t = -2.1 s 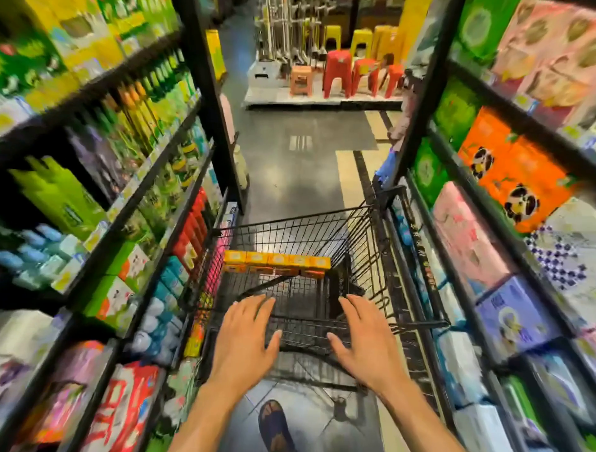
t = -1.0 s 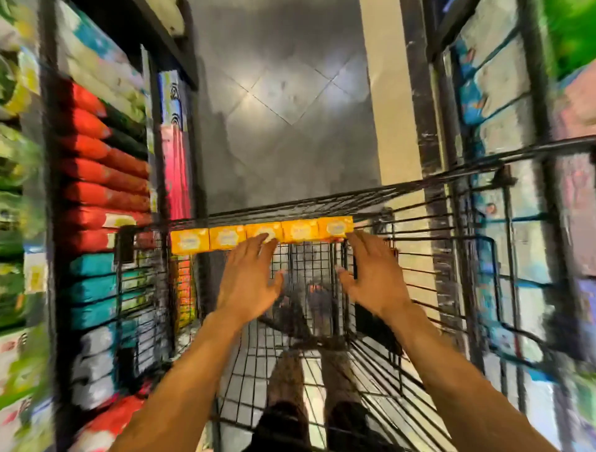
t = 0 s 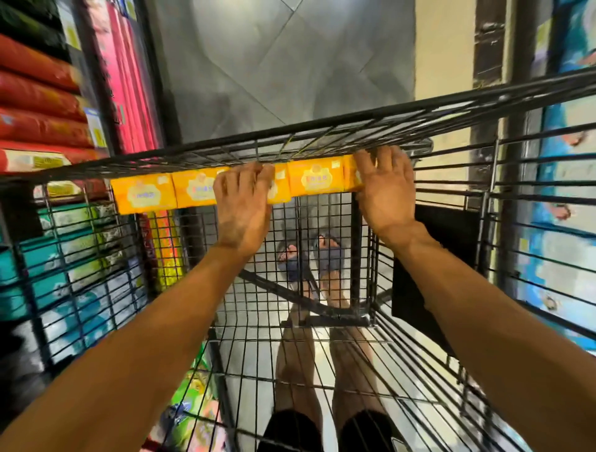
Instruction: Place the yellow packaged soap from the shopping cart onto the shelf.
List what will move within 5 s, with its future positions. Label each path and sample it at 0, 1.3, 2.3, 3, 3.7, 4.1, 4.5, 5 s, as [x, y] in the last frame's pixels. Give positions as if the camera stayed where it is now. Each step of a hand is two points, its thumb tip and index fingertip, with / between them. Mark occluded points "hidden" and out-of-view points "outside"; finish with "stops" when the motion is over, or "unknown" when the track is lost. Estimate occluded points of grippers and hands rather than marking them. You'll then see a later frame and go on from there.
yellow packaged soap: [261, 184] hidden outside outside outside outside outside outside
yellow packaged soap: [363, 171] outside outside outside outside outside outside outside
right hand: [370, 191]/[363, 154] outside outside outside outside outside outside outside

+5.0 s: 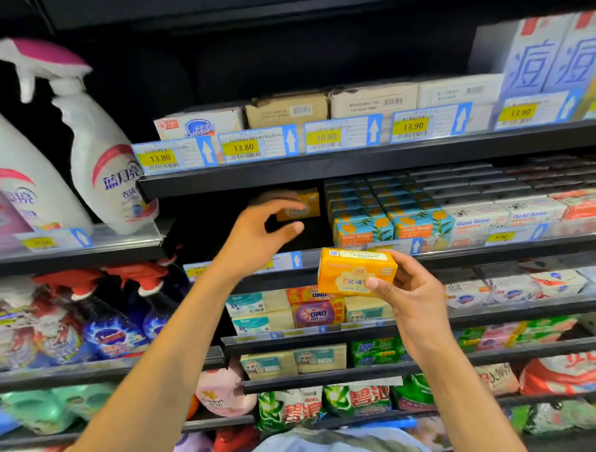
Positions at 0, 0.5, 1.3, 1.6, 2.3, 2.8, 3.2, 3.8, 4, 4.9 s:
yellow packaged soap: [357, 272] [305, 226] [297, 212] stops
left hand: [300, 224]/[305, 207] [289, 230]/[290, 206] [287, 211]/[286, 194] [287, 212]/[287, 197] [288, 214]/[292, 196] [292, 241]/[299, 219] [463, 414]/[477, 367] outside outside outside
right hand: [370, 283]/[377, 254] [340, 265]/[345, 235] [331, 295]/[327, 267] [332, 293]/[328, 267] [333, 295]/[328, 270] [370, 338]/[372, 298] outside/[590, 431] outside outside outside

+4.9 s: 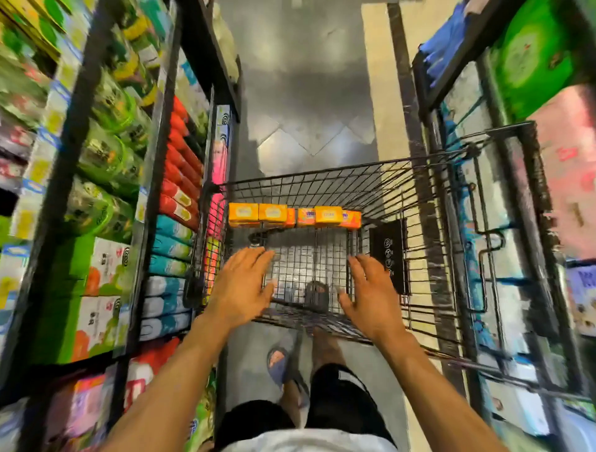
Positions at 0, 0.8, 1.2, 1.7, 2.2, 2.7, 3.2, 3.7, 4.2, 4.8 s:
yellow packaged soap: [273, 213] [273, 213] [275, 219] [271, 230] [218, 372] outside hidden hidden hidden hidden
yellow packaged soap: [328, 215] [328, 215] [326, 221] [327, 224] [292, 292] outside outside hidden hidden hidden
left hand: [272, 284]/[267, 254] [272, 225]/[273, 207] [279, 232]/[277, 210] [276, 249]/[269, 219] [227, 401]/[191, 365] outside unknown
right hand: [339, 290]/[352, 261] [330, 223]/[334, 208] [328, 233]/[328, 212] [320, 243]/[331, 218] [299, 310]/[296, 272] outside outside unknown

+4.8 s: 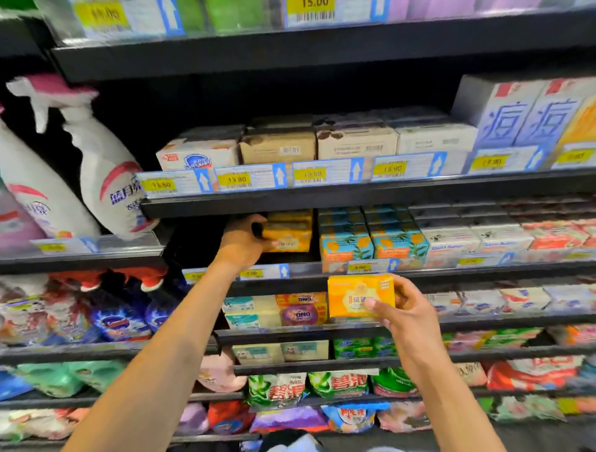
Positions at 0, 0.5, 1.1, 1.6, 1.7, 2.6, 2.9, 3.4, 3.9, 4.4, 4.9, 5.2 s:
yellow packaged soap: [287, 239] [292, 235] [292, 224] stops
yellow packaged soap: [361, 295] [350, 292] [319, 267] [293, 244] [294, 245] [293, 245] [286, 245] stops
left hand: [279, 242]/[266, 225] [282, 239]/[277, 213] [299, 262]/[300, 244] [280, 235]/[280, 225] [282, 236]/[282, 226] [279, 243]/[282, 226] [273, 281]/[274, 258] [374, 448]/[380, 396] outside outside outside outside
right hand: [365, 304]/[375, 279] [354, 300]/[366, 273] [323, 277]/[342, 244] [321, 300]/[317, 279] [323, 302]/[318, 279] [328, 306]/[319, 280] [336, 325]/[329, 291] outside outside outside outside outside

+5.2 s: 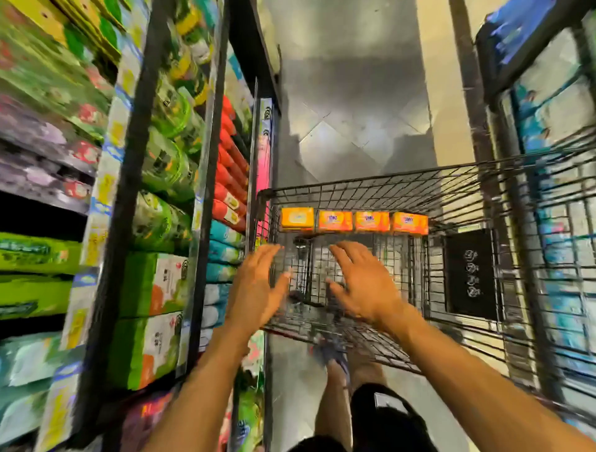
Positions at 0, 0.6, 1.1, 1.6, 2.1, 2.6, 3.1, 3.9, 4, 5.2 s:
yellow packaged soap: [297, 218] [297, 218] [303, 226] [344, 254] outside outside hidden hidden hidden hidden
left hand: [289, 272]/[278, 247] [278, 206]/[265, 186] [280, 208]/[267, 184] [270, 270]/[258, 241] outside outside unknown
right hand: [329, 281]/[335, 249] [305, 236]/[306, 214] [304, 239]/[309, 218] [349, 269]/[349, 244] outside outside unknown

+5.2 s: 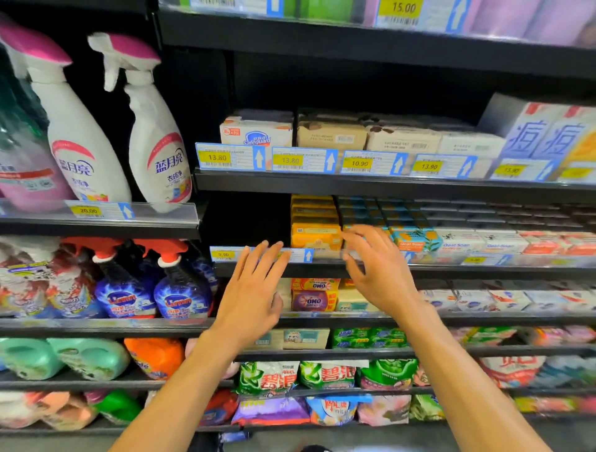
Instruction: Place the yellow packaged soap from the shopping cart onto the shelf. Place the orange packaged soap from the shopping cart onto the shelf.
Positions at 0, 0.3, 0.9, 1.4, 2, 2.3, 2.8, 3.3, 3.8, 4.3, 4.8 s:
left hand: [277, 293]/[284, 252] [325, 332]/[332, 292] outside outside outside outside outside outside outside outside outside
right hand: [348, 258]/[344, 237] [395, 332]/[406, 294] outside outside outside outside outside outside outside outside outside

